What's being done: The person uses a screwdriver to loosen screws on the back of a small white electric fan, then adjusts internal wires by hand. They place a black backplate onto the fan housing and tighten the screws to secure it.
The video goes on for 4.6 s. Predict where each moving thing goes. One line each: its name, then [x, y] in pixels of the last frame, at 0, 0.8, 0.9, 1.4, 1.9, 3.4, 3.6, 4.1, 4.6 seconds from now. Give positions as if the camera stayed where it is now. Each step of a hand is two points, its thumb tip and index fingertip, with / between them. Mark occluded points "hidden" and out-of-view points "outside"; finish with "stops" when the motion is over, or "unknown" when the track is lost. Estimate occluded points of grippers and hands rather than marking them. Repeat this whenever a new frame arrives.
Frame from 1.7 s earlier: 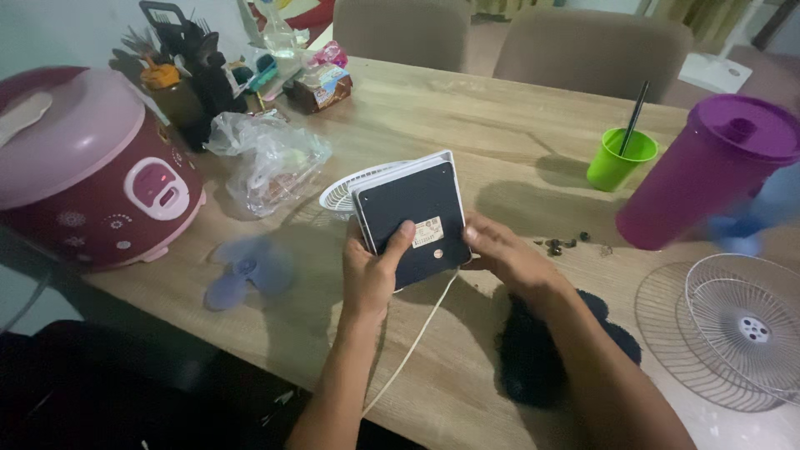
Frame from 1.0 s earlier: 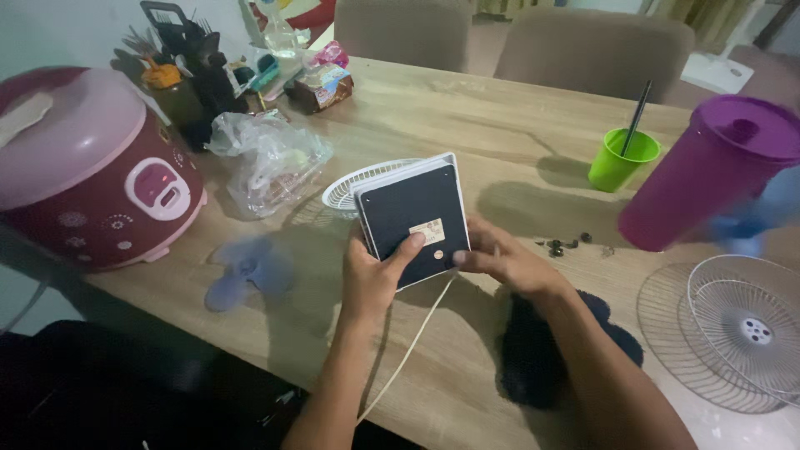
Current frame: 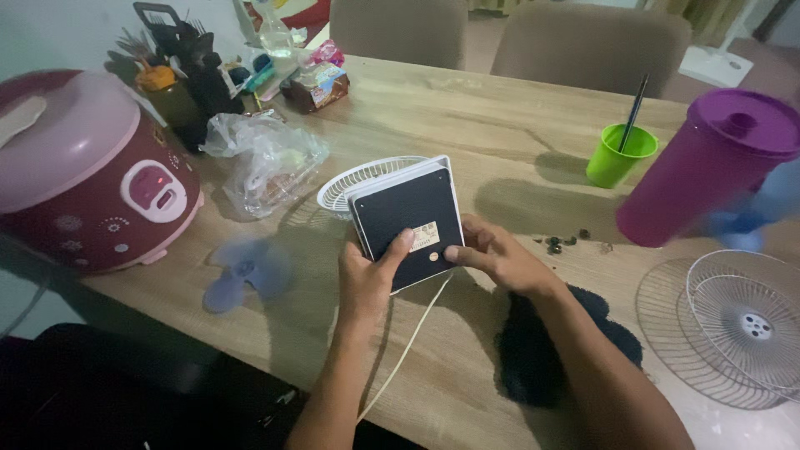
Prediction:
small white electric fan: [382, 180] [392, 193] [392, 195] [391, 197] [403, 199] [416, 169] [417, 165] [419, 170] [412, 175]
black fan backplate: [408, 229] [419, 238] [419, 240] [415, 241] [427, 239] [439, 207] stops
small backplate screw: hidden hidden hidden hidden hidden [504, 225] [482, 241] [480, 242] [476, 236]
left hand: [405, 238]/[395, 227] [401, 228]/[399, 216] [404, 224]/[399, 212] [400, 220]/[396, 209] [415, 221]/[403, 207] [428, 189]/[417, 181] [428, 187]/[418, 181] [432, 192]/[422, 188] [427, 195]/[414, 187]
right hand: [450, 255]/[435, 228] [451, 223]/[443, 216] [449, 221]/[446, 216] [446, 221]/[438, 216] [502, 228]/[500, 211] [512, 236]/[509, 228] [485, 248]/[485, 239] [484, 248]/[486, 238] [485, 252]/[479, 235]

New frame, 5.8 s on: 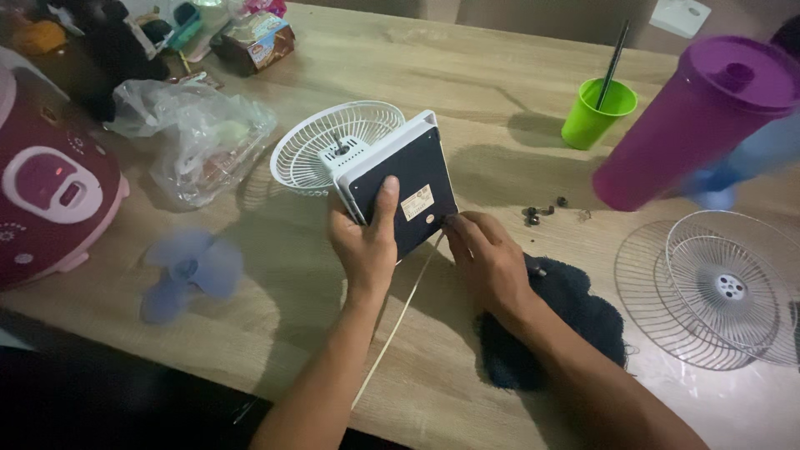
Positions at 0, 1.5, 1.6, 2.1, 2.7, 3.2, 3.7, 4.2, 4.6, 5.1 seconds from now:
small white electric fan: [364, 159] [362, 162] [361, 163] [363, 161] [359, 160] [351, 152] [348, 149] [351, 151] [350, 152] [356, 157]
black fan backplate: [402, 195] [401, 198] [400, 198] [402, 197] [395, 197] [383, 191] [377, 191] [379, 192] [380, 194] [386, 197]
black-handled screwdriver: hidden hidden hidden hidden [491, 237] [487, 257] [468, 275] [471, 276] stops
small backplate screw: [444, 221] [444, 222] [444, 224] [444, 227] [439, 225] [429, 218] stops
left hand: [389, 185]/[373, 178] [386, 189]/[368, 179] [387, 191]/[367, 182] [387, 188]/[365, 178] [383, 182]/[363, 171] [370, 178]/[350, 167] [361, 177]/[343, 165] [364, 184]/[343, 174] [367, 185]/[341, 173] [373, 185]/[348, 172]
right hand: [448, 233]/[452, 217] [448, 241]/[450, 219] [451, 244]/[450, 223] [449, 240]/[461, 219] [491, 249]/[510, 242] [488, 274]/[499, 256] [477, 307]/[476, 265] [475, 303]/[476, 263] [477, 292]/[477, 262] [477, 299]/[492, 269]

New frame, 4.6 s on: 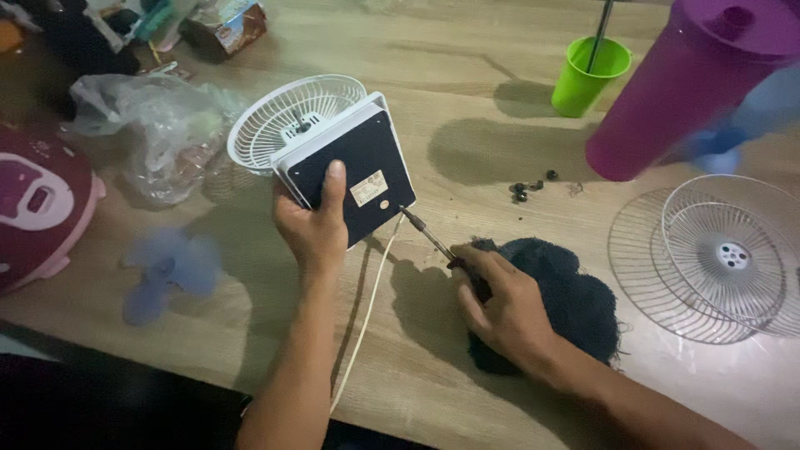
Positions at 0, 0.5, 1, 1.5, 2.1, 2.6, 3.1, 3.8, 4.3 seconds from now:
small white electric fan: [318, 138] [321, 142] [324, 146] [326, 145] [332, 149] stops
black fan backplate: [352, 180] [358, 183] [363, 183] [366, 182] [372, 185] stops
black-handled screwdriver: [452, 259] [457, 258] [464, 249] [466, 245] stops
left hand: [336, 171]/[311, 161] [341, 172]/[317, 160] [346, 174]/[326, 164] [349, 174]/[327, 163] [357, 177]/[334, 168] stops
right hand: [459, 278]/[458, 247] [459, 285]/[475, 253] [463, 266]/[472, 253] [462, 266]/[483, 252] [471, 261]/[488, 253] [473, 258]/[488, 244] [473, 258]/[491, 245] [470, 264]/[492, 239] [467, 258]/[488, 243]

